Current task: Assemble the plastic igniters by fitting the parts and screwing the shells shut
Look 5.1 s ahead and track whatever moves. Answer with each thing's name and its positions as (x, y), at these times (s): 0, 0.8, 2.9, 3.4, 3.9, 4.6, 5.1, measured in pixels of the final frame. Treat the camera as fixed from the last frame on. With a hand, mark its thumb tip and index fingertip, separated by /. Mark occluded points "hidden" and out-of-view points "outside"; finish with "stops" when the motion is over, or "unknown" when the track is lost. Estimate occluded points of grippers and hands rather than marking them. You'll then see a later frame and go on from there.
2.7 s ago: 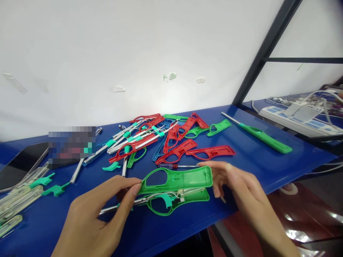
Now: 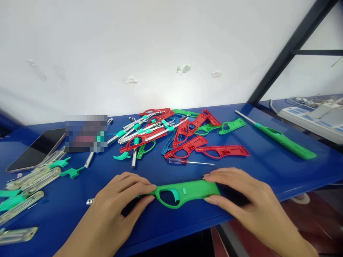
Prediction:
small screwdriver with purple and red handle: (185, 162) (185, 162) (185, 162) (185, 162) (185, 162) (184, 162) (214, 156)
tiny metal screw: hidden hidden hidden hidden hidden (106, 212) (113, 200)
left hand: (153, 192)/(157, 190) (148, 196)/(158, 196) (4, 213)/(32, 213) unknown

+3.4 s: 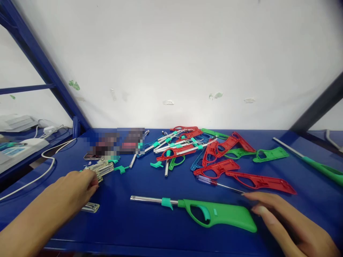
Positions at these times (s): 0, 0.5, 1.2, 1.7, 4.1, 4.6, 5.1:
green plastic shell half: (219, 213) (219, 213) (219, 213) (219, 213) (219, 213) (214, 210) (208, 209)
green igniter body with metal tube: (210, 213) (210, 213) (210, 213) (210, 213) (210, 213) (207, 211) (201, 212)
small screwdriver with purple and red handle: (215, 183) (215, 183) (214, 181) (249, 182) (266, 187) (223, 172) (223, 172)
tiny metal screw: hidden hidden (156, 204) (165, 195) hidden (156, 175) (156, 175)

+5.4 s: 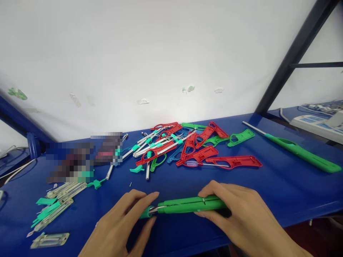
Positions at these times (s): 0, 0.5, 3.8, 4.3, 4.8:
green plastic shell half: (190, 202) (187, 210) hidden hidden hidden
green igniter body with metal tube: (183, 208) (182, 216) (175, 215) (180, 213) (181, 213)
left hand: (157, 218)/(159, 194) (168, 220)/(170, 210) (133, 211)/(165, 205) (140, 209)/(169, 202) (147, 221)/(158, 224)
right hand: (199, 208)/(202, 203) (196, 219)/(191, 207) unknown

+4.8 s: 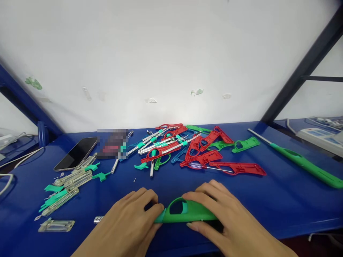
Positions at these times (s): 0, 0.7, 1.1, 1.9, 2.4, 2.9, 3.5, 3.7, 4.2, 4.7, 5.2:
green igniter body with metal tube: (183, 213) (190, 218) (190, 218) (190, 218) (190, 218) (195, 219) (188, 217) stops
small screwdriver with purple and red handle: (204, 166) (204, 166) (207, 172) (230, 163) (261, 155) (293, 159) (287, 167) (280, 171) (270, 175) (271, 178) (269, 181)
tiny metal screw: (134, 181) (137, 181) (138, 181) hidden hidden hidden hidden hidden (241, 202) (242, 202) (245, 199)
left hand: (150, 217)/(160, 221) (124, 178)/(137, 180) (124, 181)/(140, 181) (137, 179)/(141, 185) unknown
right hand: (191, 223)/(180, 200) (216, 170)/(213, 166) (214, 168)/(213, 172) (233, 164)/(232, 165) (246, 159)/(279, 133) (269, 166)/(316, 137) (249, 178)/(294, 146) (245, 184)/(282, 150) (240, 188)/(270, 156) (240, 194)/(277, 165) (240, 199)/(285, 176)

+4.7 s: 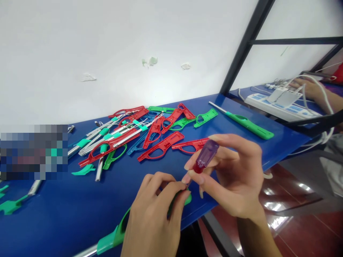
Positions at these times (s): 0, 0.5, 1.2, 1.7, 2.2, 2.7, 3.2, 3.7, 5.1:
green igniter body with metal tube: (147, 216) (147, 216) (147, 216) (146, 215) (143, 208) stops
small screwdriver with purple and red handle: (199, 167) (200, 172) (199, 173) (197, 171) (183, 166) (181, 169) (171, 161) (181, 168) (172, 182)
tiny metal screw: (188, 188) (186, 189) (184, 192) (182, 193) (171, 184) (163, 184) hidden hidden hidden
left hand: (179, 188)/(187, 191) (178, 186)/(187, 189) (172, 189)/(188, 191) (174, 188)/(187, 192) (168, 182)/(183, 178) (163, 182)/(179, 177) (163, 185)/(180, 177) stops
right hand: (190, 177)/(216, 138) (190, 183)/(223, 150) (189, 183)/(220, 150) (186, 181)/(214, 149) (188, 167)/(180, 131) (170, 153)/(158, 147) (165, 164)/(168, 135) (169, 162)/(164, 155) (185, 172)/(168, 159)

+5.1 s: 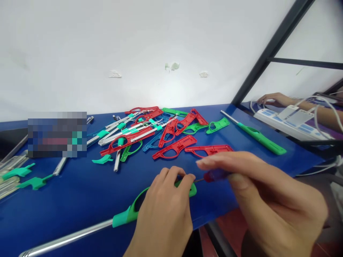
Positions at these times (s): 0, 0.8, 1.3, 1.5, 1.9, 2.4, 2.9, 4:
small screwdriver with purple and red handle: (210, 176) (209, 180) (207, 171) (207, 173) (206, 176) (207, 174) (208, 172) (204, 171)
right hand: (213, 171)/(209, 156) (222, 177)/(206, 178) (210, 165)/(210, 162) (211, 169)/(204, 158) (204, 182)/(204, 170) (209, 173)/(206, 151) (215, 163)/(204, 149) (208, 169)/(197, 159)

